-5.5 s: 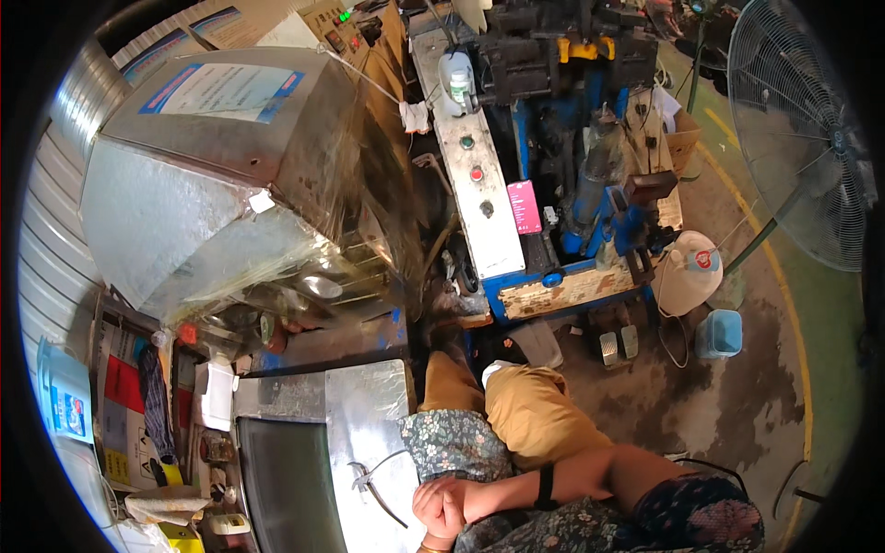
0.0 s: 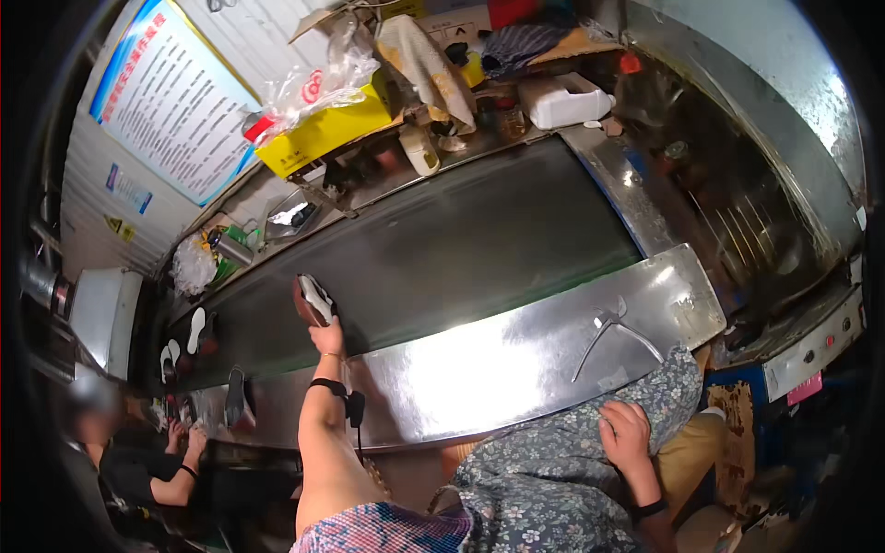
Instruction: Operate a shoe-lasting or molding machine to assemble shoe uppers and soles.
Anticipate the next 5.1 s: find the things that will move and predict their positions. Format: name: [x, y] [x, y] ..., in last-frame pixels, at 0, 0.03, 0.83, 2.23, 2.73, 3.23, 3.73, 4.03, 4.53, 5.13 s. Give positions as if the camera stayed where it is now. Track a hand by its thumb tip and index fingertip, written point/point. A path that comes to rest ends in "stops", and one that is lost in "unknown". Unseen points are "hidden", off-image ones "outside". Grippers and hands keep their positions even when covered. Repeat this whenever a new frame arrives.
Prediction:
brown leather shoe with white insole: [314, 303] [309, 303] [644, 389] [653, 445] [640, 443] [642, 442] [634, 409] [644, 411] [651, 410] [639, 413]
left hand: [332, 317]/[308, 321] [329, 312]/[311, 319] [582, 442]/[595, 415] [674, 424]/[681, 378] [661, 408]/[670, 384] [669, 402]/[670, 384] [646, 367]/[635, 367] [650, 391]/[646, 380] [631, 396]/[621, 405] [643, 389]/[615, 398]
right hand: [600, 422]/[601, 412] [602, 423]/[603, 412] [699, 342]/[711, 323] [678, 405]/[681, 393] [687, 433]/[660, 435] [658, 426]/[666, 418] [638, 420]/[666, 408] [648, 419]/[674, 401] [660, 417]/[673, 397] [653, 418]/[664, 399]

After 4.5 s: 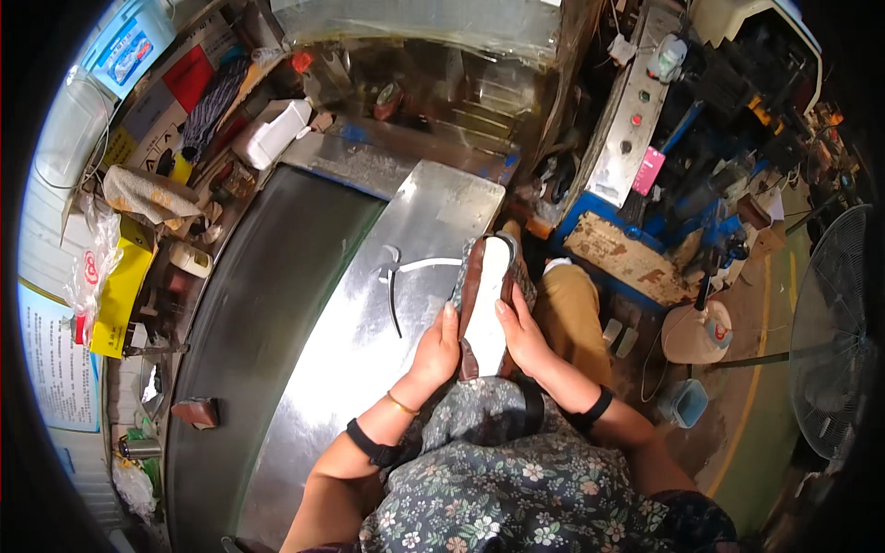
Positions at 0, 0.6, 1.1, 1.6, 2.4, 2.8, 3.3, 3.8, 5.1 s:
brown leather shoe with white insole: [487, 307] [475, 320] [467, 320] [500, 275] [816, 151] [831, 156] [775, 127] hidden [762, 170]
brown leather shoe with white insole: [196, 412] [196, 412] [196, 412] [196, 412] [196, 412] [196, 412] [196, 412] [199, 380] [481, 308]
left hand: [449, 312]/[460, 323] [454, 298]/[452, 322] [464, 264]/[449, 297] [463, 272]/[468, 269] [488, 355]/[495, 343] [501, 349]/[506, 337] [382, 333]/[383, 325] [224, 375]/[222, 397] [516, 305]/[493, 261]
right hand: [498, 306]/[505, 281] [493, 311]/[500, 288] [479, 324]/[497, 293] [499, 339]/[508, 272] [756, 177]/[765, 162] [744, 189]/[763, 164] [756, 163]/[764, 148] [668, 276]/[672, 259] [518, 275]/[512, 258]

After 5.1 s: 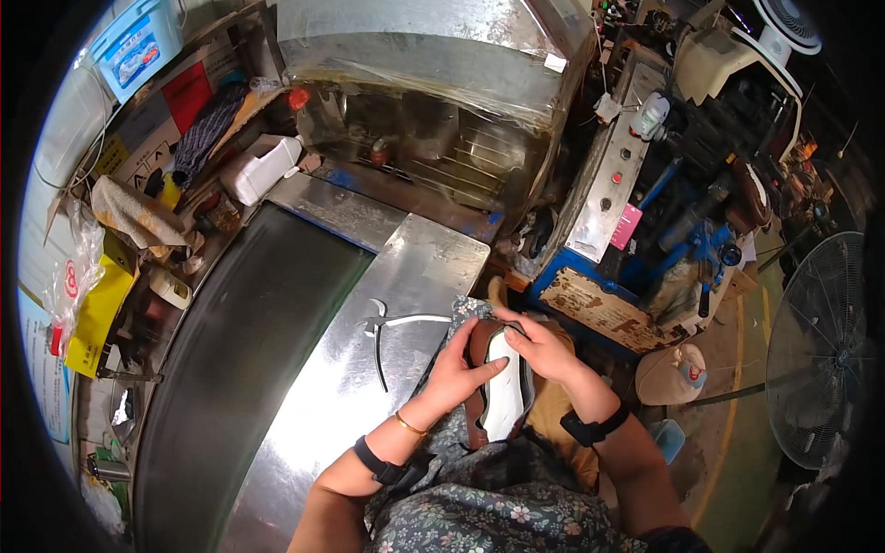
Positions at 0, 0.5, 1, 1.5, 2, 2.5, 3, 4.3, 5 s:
brown leather shoe with white insole: [495, 383] [501, 363] [501, 368] [506, 372] [483, 370] [483, 357] [500, 357] [496, 379] [487, 375]
left hand: [501, 363]/[478, 320] [494, 358]/[468, 325] [475, 356]/[469, 332] [475, 359]/[467, 335] [440, 333]/[443, 335] [458, 367]/[438, 358] [465, 429]/[437, 364] [492, 356]/[500, 354] [482, 354]/[489, 354]
right hand: [502, 335]/[496, 317] [490, 340]/[486, 323] [523, 362]/[501, 383] [503, 367]/[491, 382] [464, 376]/[483, 352] [474, 366]/[485, 345] [541, 349]/[512, 336] [511, 370]/[514, 342] [497, 350]/[504, 351]

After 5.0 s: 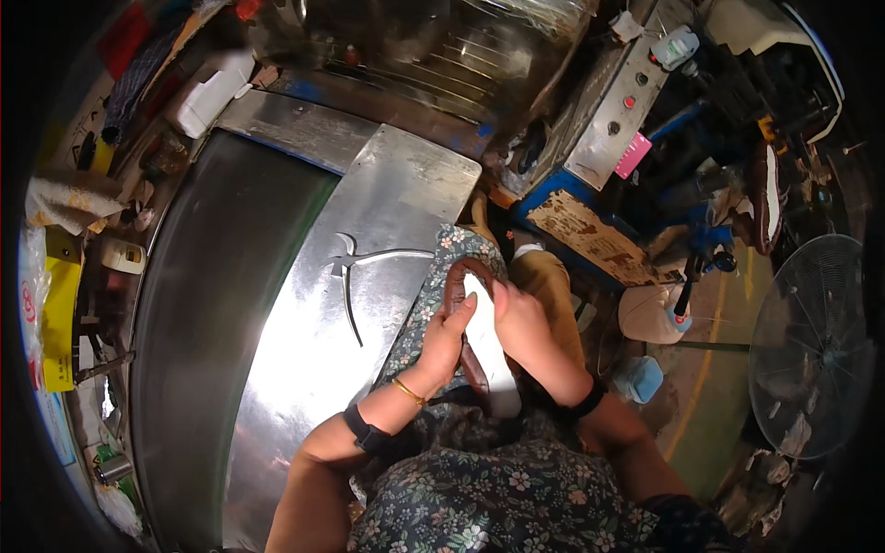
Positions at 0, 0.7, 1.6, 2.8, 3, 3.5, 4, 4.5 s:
brown leather shoe with white insole: [767, 196] [767, 196] [476, 260] [440, 104] stops
brown leather shoe with white insole: [481, 335] [433, 326] [316, 359] [390, 441] [458, 363] [781, 183] [768, 181] [757, 160]
left hand: [472, 297]/[478, 294] [384, 263]/[408, 254] [457, 238]/[477, 227] [320, 399]/[363, 395] [335, 334]/[373, 329] [434, 367]/[438, 362] outside unknown
right hand: [489, 291]/[495, 288] [607, 229]/[597, 213] [550, 361]/[596, 274] [436, 437]/[397, 391] [484, 403]/[470, 341] [757, 210]/[777, 187] [742, 199]/[762, 185] [742, 175]/[761, 162]

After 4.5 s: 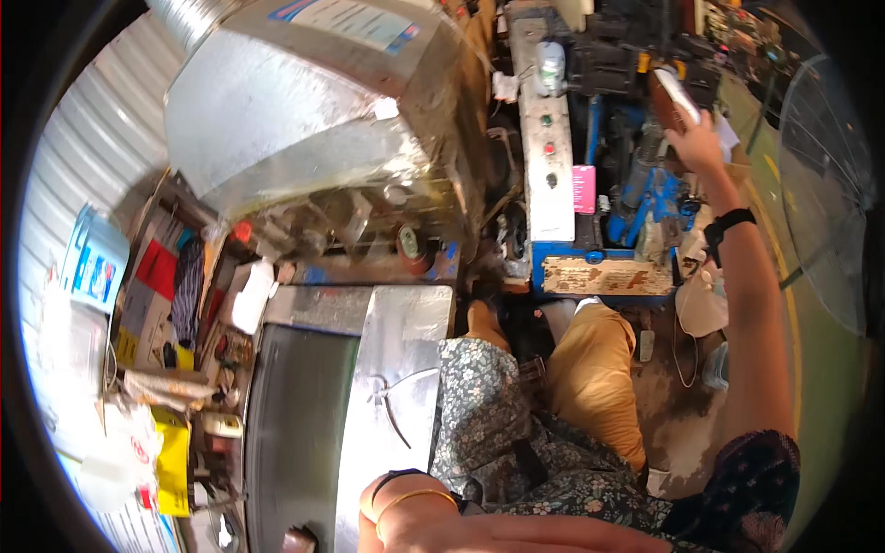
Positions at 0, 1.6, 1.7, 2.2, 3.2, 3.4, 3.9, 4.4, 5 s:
brown leather shoe with white insole: [675, 102] hidden hidden [676, 144] stops
brown leather shoe with white insole: [299, 541] [275, 496] [273, 483] [428, 422] [474, 423] [476, 415] [482, 418] [466, 411] [449, 416]
right hand: [673, 130]/[680, 100] [544, 353]/[535, 346] [517, 348]/[509, 337] [443, 423]/[434, 373] [473, 378]/[464, 365] [511, 405]/[504, 399] [487, 405]/[497, 396] [477, 411]/[485, 387] [462, 413]/[471, 389]

